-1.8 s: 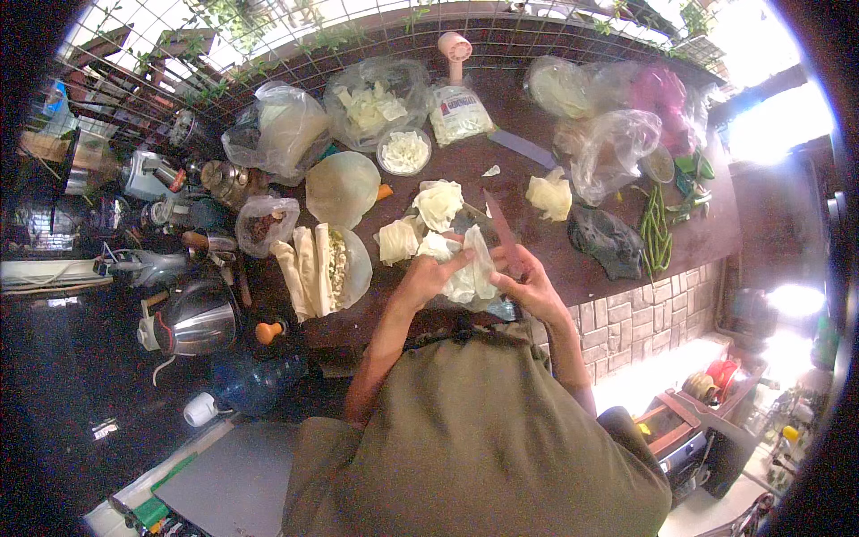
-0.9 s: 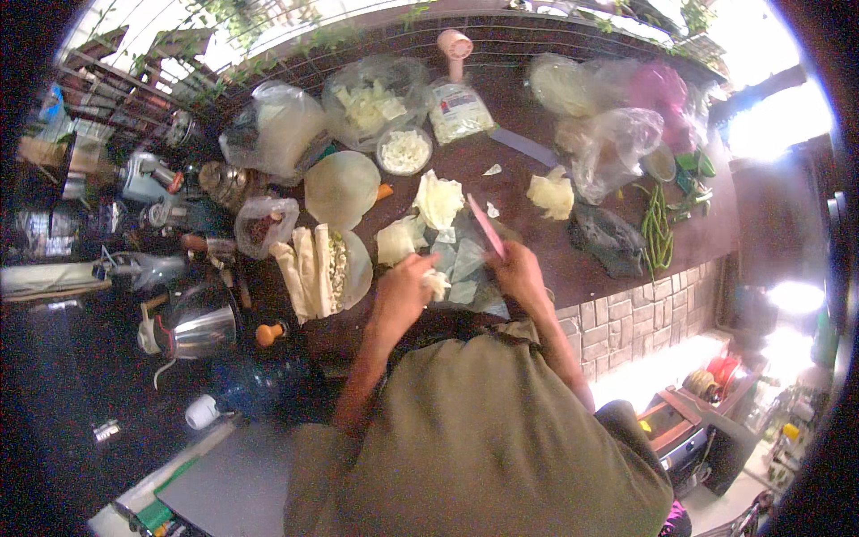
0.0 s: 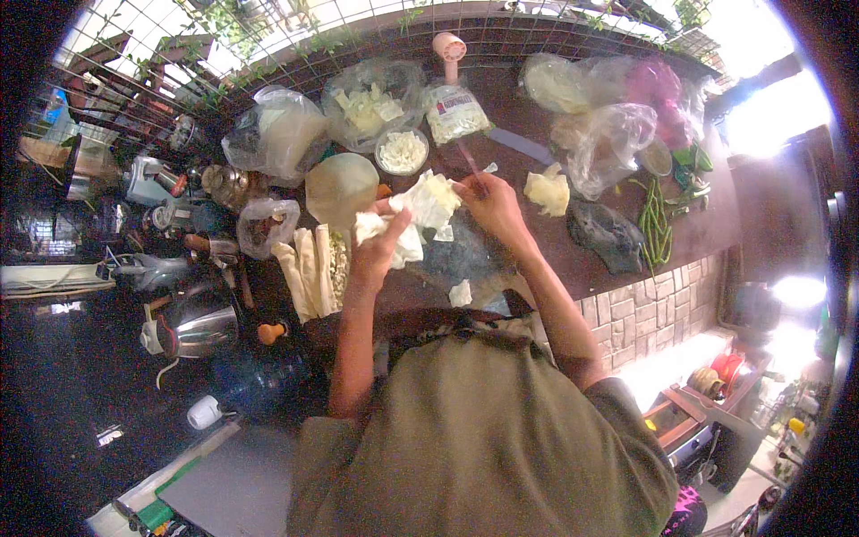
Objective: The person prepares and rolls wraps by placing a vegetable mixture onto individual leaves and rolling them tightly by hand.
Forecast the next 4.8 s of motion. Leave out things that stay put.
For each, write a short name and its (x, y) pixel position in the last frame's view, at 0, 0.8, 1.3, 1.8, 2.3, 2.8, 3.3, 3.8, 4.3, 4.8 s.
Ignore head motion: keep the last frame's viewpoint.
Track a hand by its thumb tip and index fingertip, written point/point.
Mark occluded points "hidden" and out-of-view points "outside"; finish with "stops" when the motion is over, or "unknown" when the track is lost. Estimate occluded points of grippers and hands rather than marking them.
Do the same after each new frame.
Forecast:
pink kitchen knife: (474, 172) (514, 185) (478, 164) (506, 182) (488, 186) (517, 193) (584, 255) (521, 222) (519, 232) (510, 228)
bunch of white wrapper scraps: (385, 234) (463, 259) (426, 276) (420, 273) (435, 263) (391, 178) (415, 188) (501, 258) (508, 256) (519, 251)
left hand: (408, 212)/(402, 205) (447, 256)/(448, 241) (444, 258)/(442, 257) (437, 256)/(435, 252) (446, 253)/(448, 250) (400, 181)/(395, 167) (391, 185)/(400, 166) (460, 257)/(454, 222) (453, 252)/(459, 242) (446, 257)/(454, 250)
right hand: (460, 190)/(473, 192) (490, 211)/(492, 211) (450, 193)/(453, 190) (491, 186)/(498, 194) (490, 207)/(502, 210) (503, 225)/(497, 220) (562, 262)/(556, 263) (501, 247)/(505, 247) (519, 256)/(522, 256) (515, 252)/(517, 253)

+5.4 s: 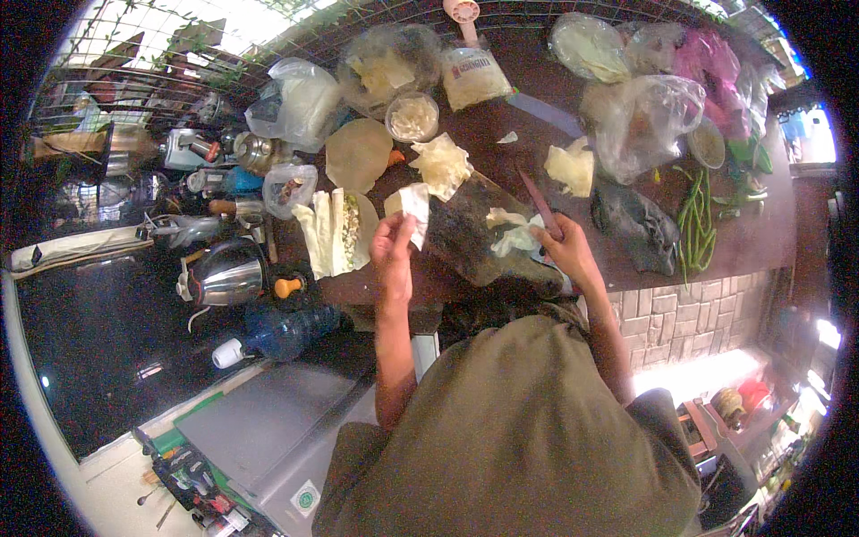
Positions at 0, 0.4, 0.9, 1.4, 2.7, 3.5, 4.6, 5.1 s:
pink kitchen knife: (541, 207) (543, 203) (544, 200) (547, 199) (550, 227) (537, 240) (515, 236) (512, 230)
bunch of white wrapper scraps: (518, 238) (519, 237) (519, 235) (520, 234) (483, 214) (487, 222) (483, 220) (485, 227)
left hand: (407, 218)/(407, 214) (396, 210)/(394, 211) (399, 212)/(392, 210) (398, 213)/(391, 209) (498, 220)/(476, 202) (483, 258)/(490, 235) (498, 247)/(498, 232) (417, 275)/(423, 268)
right hand: (534, 230)/(542, 234) (534, 226)/(542, 228) (536, 223)/(541, 226) (538, 220)/(542, 224) (567, 246)/(567, 240) (549, 261)/(548, 245) (540, 267)/(545, 264) (535, 263)/(545, 259)

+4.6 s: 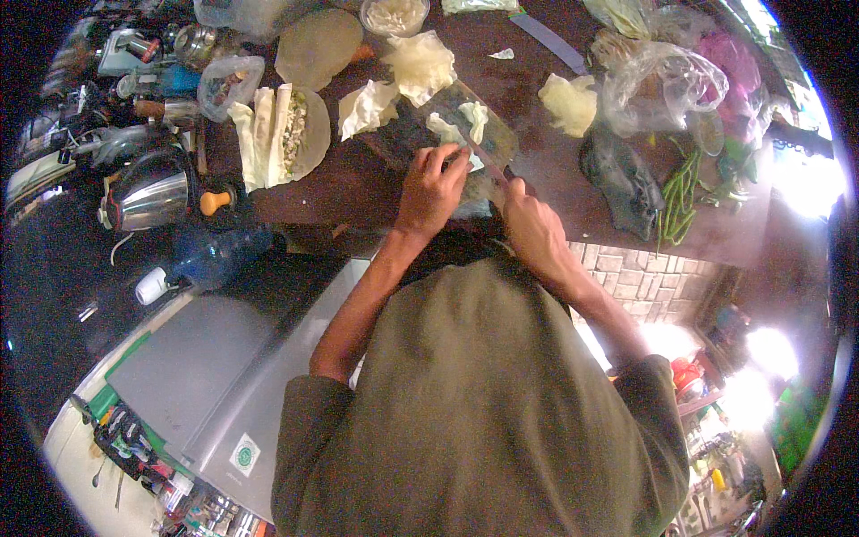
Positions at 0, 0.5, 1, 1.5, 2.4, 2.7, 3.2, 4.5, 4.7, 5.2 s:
pink kitchen knife: (487, 161) (485, 154) (483, 158) (513, 145) (519, 73) (495, 73) (508, 80) (602, 74) (643, 110) (619, 77)
pale yellow bundle of wrapper sheets: (569, 103) (569, 103) (569, 103) (569, 103) (569, 103) (569, 103) (569, 103) (569, 103) (576, 111) (598, 116)
bunch of white wrapper scraps: (454, 137) (455, 145) (455, 145) (452, 141) (423, 130) (429, 121) (392, 130) hidden hidden hidden
left hand: (466, 171)/(470, 154) (369, 191)/(375, 184) (394, 196)/(397, 193) (458, 172)/(452, 152) (402, 161)/(380, 148) (427, 151)/(414, 127) (384, 148)/(381, 136) (478, 141)/(466, 103) (566, 137)/(566, 87) (586, 149)/(587, 101)
right hand: (511, 201)/(516, 199) (506, 195)/(517, 193) (506, 206)/(514, 205) (517, 192)/(523, 196) (512, 125)/(529, 119) (508, 122)/(522, 118) (515, 126)/(525, 123) (589, 110)/(595, 110) (617, 131)/(613, 130) (626, 120)/(594, 101)

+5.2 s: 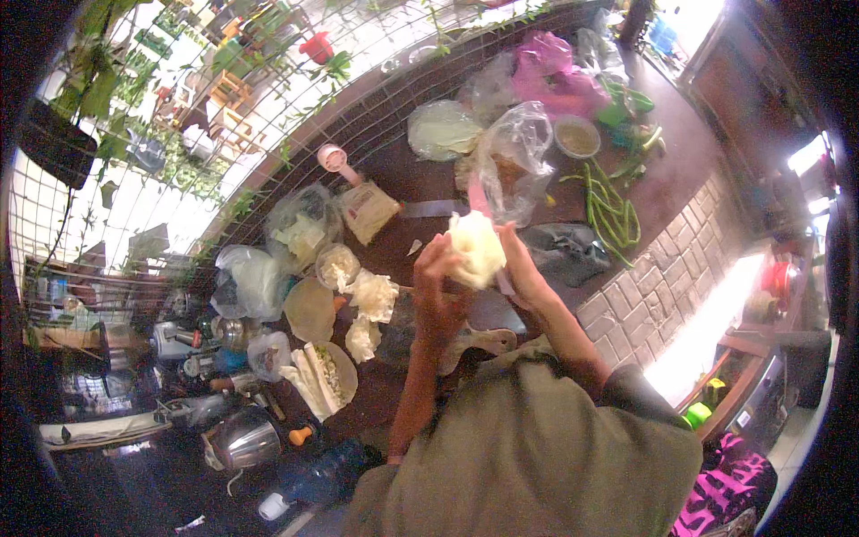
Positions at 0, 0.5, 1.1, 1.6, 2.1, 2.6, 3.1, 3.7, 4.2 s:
pink kitchen knife: (478, 199) (446, 219) (448, 223) (461, 240) (480, 234) (482, 224) (490, 217) (501, 213) (500, 223)
pale yellow bundle of wrapper sheets: (475, 250) (465, 288) (453, 291) (475, 291) (463, 274) (464, 272) (456, 271) (460, 265) (466, 256)
left hand: (484, 277)/(457, 252) (455, 284)/(440, 271) (435, 284)/(423, 283) (449, 311)/(454, 291) (454, 293)/(449, 269) (448, 288)/(443, 266) (444, 285)/(440, 270) (456, 284)/(446, 271) (457, 281)/(453, 278)
right hand: (500, 226)/(483, 226) (480, 267)/(455, 242) (460, 295)/(454, 245) (486, 259)/(468, 263) (479, 247)/(474, 252) (465, 261)/(473, 247) (456, 258)/(479, 233) (455, 256)/(488, 227) (473, 231)/(467, 235)

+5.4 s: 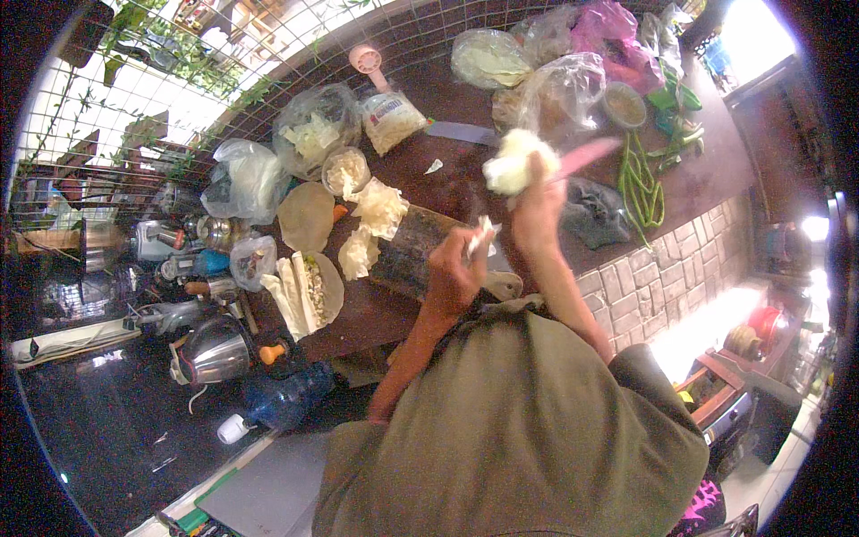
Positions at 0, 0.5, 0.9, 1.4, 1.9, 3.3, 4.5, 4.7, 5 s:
pink kitchen knife: (582, 157) (610, 170) (626, 176) (593, 154) (513, 152) (498, 150) (500, 149) (598, 135) (579, 128)
pale yellow bundle of wrapper sheets: (519, 162) (560, 173) (575, 175) (557, 190) (475, 195) (458, 215) (446, 233) (359, 241) (487, 202)
small torn wrapper strip: (482, 236) (502, 249) (487, 226) hidden hidden hidden hidden hidden hidden
thin white wrapper sheet: hidden hidden hidden hidden hidden hidden (472, 213) (565, 196) (530, 189)
left hand: (487, 239)/(479, 233) (491, 256)/(491, 245) (470, 233)/(471, 226) (408, 163)/(375, 126) (442, 192)/(442, 174) (471, 219)/(443, 194) (436, 235)/(437, 208) (333, 240)/(360, 201) (478, 197)/(464, 183)
right hand: (544, 151)/(535, 144) (582, 166)/(567, 154) (597, 170)/(584, 161) (576, 178)/(547, 167) (513, 182)/(482, 188) (486, 191)/(501, 183) (490, 195)/(495, 193) (555, 162)/(558, 161) (529, 159)/(545, 162)

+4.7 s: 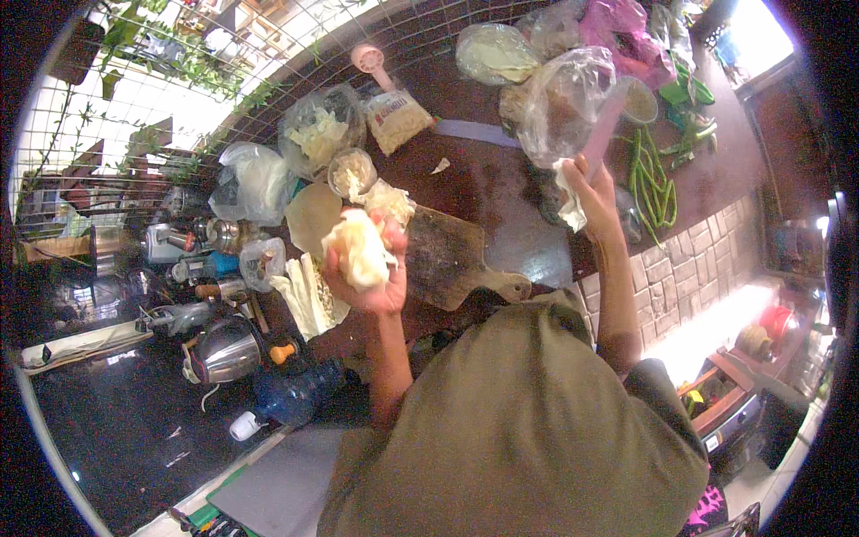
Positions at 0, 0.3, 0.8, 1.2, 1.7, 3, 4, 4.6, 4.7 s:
pink kitchen knife: (601, 132) (581, 125) (556, 145) (515, 167) (492, 192) (470, 196) (470, 200) (451, 195) (440, 196)
pale yellow bundle of wrapper sheets: (358, 250) (490, 203) stops
thin white wrapper sheet: (569, 196) (532, 189) (502, 208) (457, 229) (453, 256) (438, 262) (373, 253) (370, 263) (370, 263)
left hand: (333, 250)/(359, 210) (480, 199)/(467, 184) (498, 225)/(496, 216) (440, 238)/(431, 222) (443, 261)/(422, 242) (428, 282)/(426, 272) (387, 267)/(375, 258) (345, 278)/(326, 269) (329, 289)/(313, 283)
right hand: (558, 161)/(561, 159) (531, 159)/(547, 161) (507, 184)/(519, 185) (484, 234)/(497, 214) (468, 258)/(479, 245) (444, 242)/(459, 241) (487, 244)/(490, 230) (464, 211)/(460, 203) (448, 208)/(445, 201)

